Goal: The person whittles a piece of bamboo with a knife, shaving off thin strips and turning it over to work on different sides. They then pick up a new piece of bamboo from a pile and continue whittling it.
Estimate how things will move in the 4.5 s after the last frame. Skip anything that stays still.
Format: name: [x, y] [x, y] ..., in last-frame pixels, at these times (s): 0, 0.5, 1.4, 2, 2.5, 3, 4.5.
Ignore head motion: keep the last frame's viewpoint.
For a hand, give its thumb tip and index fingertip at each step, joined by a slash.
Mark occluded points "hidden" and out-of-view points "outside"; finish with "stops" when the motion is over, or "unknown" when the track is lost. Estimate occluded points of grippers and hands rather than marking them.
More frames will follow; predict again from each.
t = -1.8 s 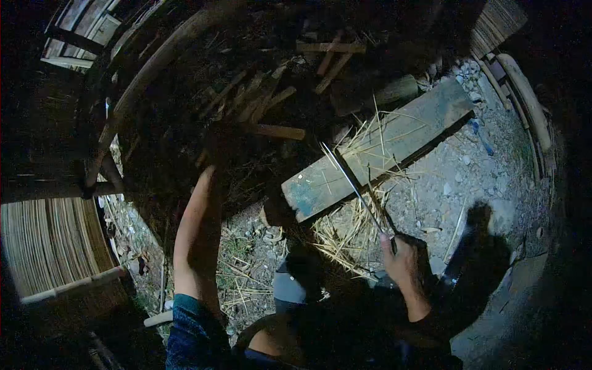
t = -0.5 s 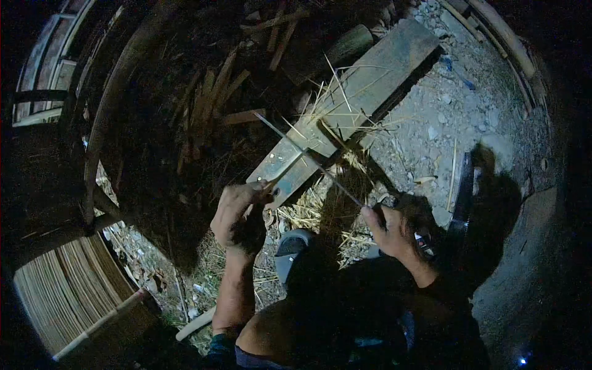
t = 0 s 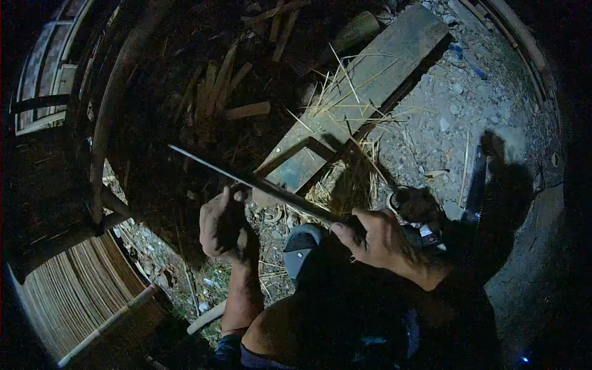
long knife: [264, 187] [298, 166] [289, 197] [297, 194] [320, 168] [271, 200] [352, 168]
narrow bamboo strip: [276, 162] [265, 166] [284, 178] [285, 178] [284, 182] [282, 179] [272, 179]
left hand: [233, 204]/[226, 191] [229, 201]/[220, 193] [253, 216]/[247, 218] [255, 221]/[248, 225] [257, 215]/[249, 219] [242, 220]/[227, 210] [223, 209]/[206, 204]
right hand: [337, 229]/[355, 226] [356, 207]/[372, 213] [359, 224]/[380, 228] [362, 218]/[384, 219] [375, 202]/[395, 203] [353, 234]/[370, 229] [393, 209]/[410, 212]

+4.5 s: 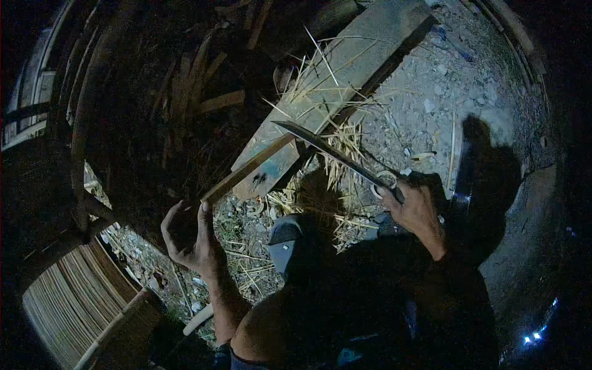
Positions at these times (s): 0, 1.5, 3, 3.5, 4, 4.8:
long knife: [333, 154] [305, 154] [311, 148] [274, 182] [315, 155] [320, 152]
narrow bamboo strip: [248, 169] [248, 156] [246, 165] [255, 167] [251, 169] [250, 163]
left hand: [198, 204]/[181, 201] [207, 174]/[223, 173] [189, 196]/[198, 204] [221, 210]/[203, 203] [213, 207]/[196, 199] [221, 199]/[216, 185]
right hand: [380, 194]/[397, 196] [369, 204]/[382, 207] [363, 191]/[378, 197] [347, 215]/[366, 213] [369, 195]/[381, 199] [372, 195]/[380, 201]

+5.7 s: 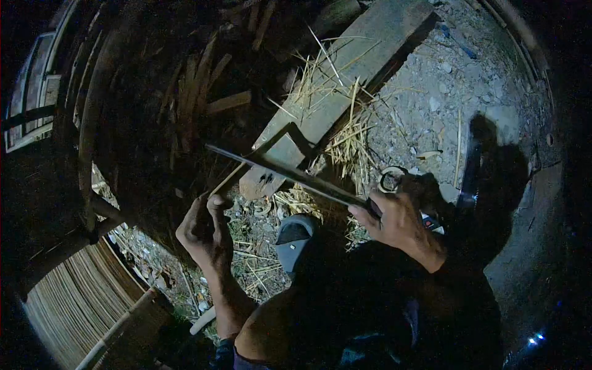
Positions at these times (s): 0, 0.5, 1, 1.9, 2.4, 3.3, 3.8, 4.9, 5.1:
long knife: [289, 174] [320, 148] stops
narrow bamboo strip: [245, 164] [246, 163] outside stops
wide bamboo strip: hidden hidden hidden hidden hidden hidden hidden [174, 112] [140, 151]
left hand: [209, 194]/[214, 192] [197, 194]/[200, 192] [170, 111]/[164, 105] [181, 86]/[175, 79] [177, 97]/[171, 92] [52, 260]/[49, 258] [47, 290]/[46, 288] [176, 148]/[167, 148] [127, 173]/[122, 172]
right hand: [355, 203]/[372, 199] [373, 187]/[388, 188] [372, 194]/[384, 198] [373, 192]/[384, 191] [371, 194]/[384, 194] [372, 193]/[384, 194] [366, 197]/[382, 198] [367, 193]/[382, 194] [370, 191]/[381, 192]

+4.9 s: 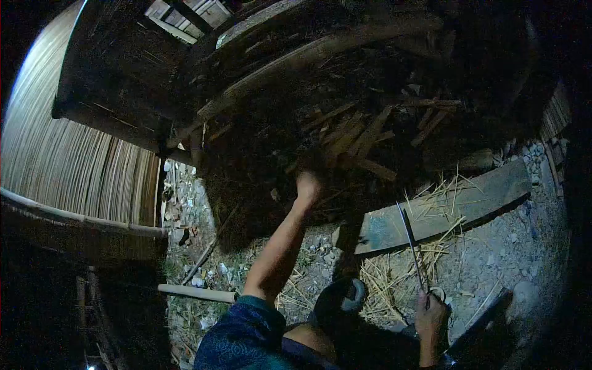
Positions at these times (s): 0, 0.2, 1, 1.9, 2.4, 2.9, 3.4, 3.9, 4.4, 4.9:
long knife: [413, 248] [413, 248] [436, 247] [409, 205] [413, 215] [410, 215] [400, 209] [380, 210] [416, 214] [416, 216]
wide bamboo strip: [342, 144] [324, 155] [428, 223] [437, 224] [433, 229] [426, 226] [421, 234] [422, 229] [415, 229] [406, 230]
left hand: [324, 169]/[315, 162] [301, 159]/[292, 152] [410, 243]/[402, 231] [417, 232]/[408, 225] [415, 237]/[405, 232] [405, 236]/[396, 232] [400, 248]/[387, 241] [395, 246]/[381, 236] [392, 242]/[376, 232] [379, 243]/[367, 234]
right hand: [424, 293]/[428, 300] [425, 293]/[427, 298] [429, 292]/[428, 296] [415, 272]/[415, 279] [420, 261]/[420, 262] [419, 257]/[424, 252] [419, 274]/[425, 258] [419, 264]/[430, 262] [425, 250]/[431, 261] [424, 241]/[431, 250]

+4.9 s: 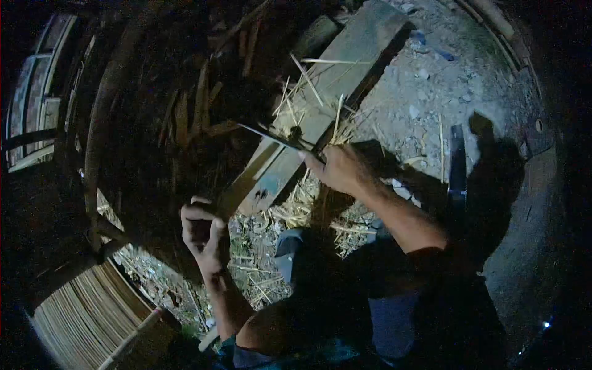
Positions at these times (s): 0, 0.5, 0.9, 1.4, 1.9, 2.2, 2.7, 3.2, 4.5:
long knife: [279, 141] [270, 137] [249, 159] [238, 176] [244, 178] [286, 136] [294, 134] [324, 114] [249, 145]
wide bamboo strip: [248, 179] [245, 177] [253, 178] [254, 173] [253, 173] [247, 180] [251, 178] [257, 181] [236, 175]
left hand: [224, 219]/[210, 218] [220, 214]/[207, 216] [229, 222]/[214, 220] [229, 218]/[215, 218] [221, 218]/[209, 219] [220, 216]/[207, 215] [226, 221]/[214, 220] [234, 228]/[224, 216] [205, 184]/[207, 182]
right hand: [306, 157]/[328, 155] [308, 156]/[335, 164] [303, 170]/[329, 174] [300, 170]/[327, 170] [305, 182]/[324, 171] [317, 157]/[337, 172] [325, 158]/[346, 168] [360, 158]/[368, 177] [307, 178]/[328, 183]

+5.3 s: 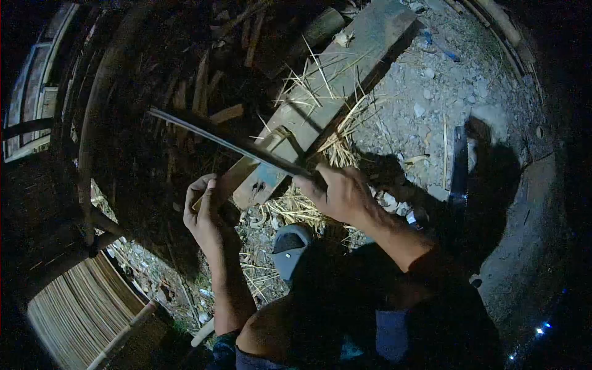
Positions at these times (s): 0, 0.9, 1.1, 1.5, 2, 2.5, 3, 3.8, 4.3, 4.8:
long knife: [233, 144] [238, 141] [270, 134] [270, 135] [243, 135] [237, 133] [278, 135] [298, 120] [267, 140] [273, 140]
wide bamboo strip: [242, 168] [246, 167] [246, 167] [248, 168] [250, 170] [250, 170] [249, 173] [253, 169] [250, 179] [261, 180]
left hand: [210, 181]/[213, 179] [210, 182]/[212, 180] [213, 186]/[217, 181] [214, 183]/[216, 184] [216, 186]/[219, 186] [215, 188]/[219, 186] [216, 190]/[211, 174] [216, 195]/[213, 186] [226, 207]/[229, 207] [243, 229]/[240, 221]
right hand: [303, 172]/[325, 176] [296, 163]/[323, 172] [300, 162]/[325, 165] [301, 160]/[323, 164] [300, 164]/[323, 172] [299, 163]/[323, 168] [300, 163]/[321, 168] [325, 147]/[333, 176] [314, 175]/[338, 185] [317, 175]/[337, 182]

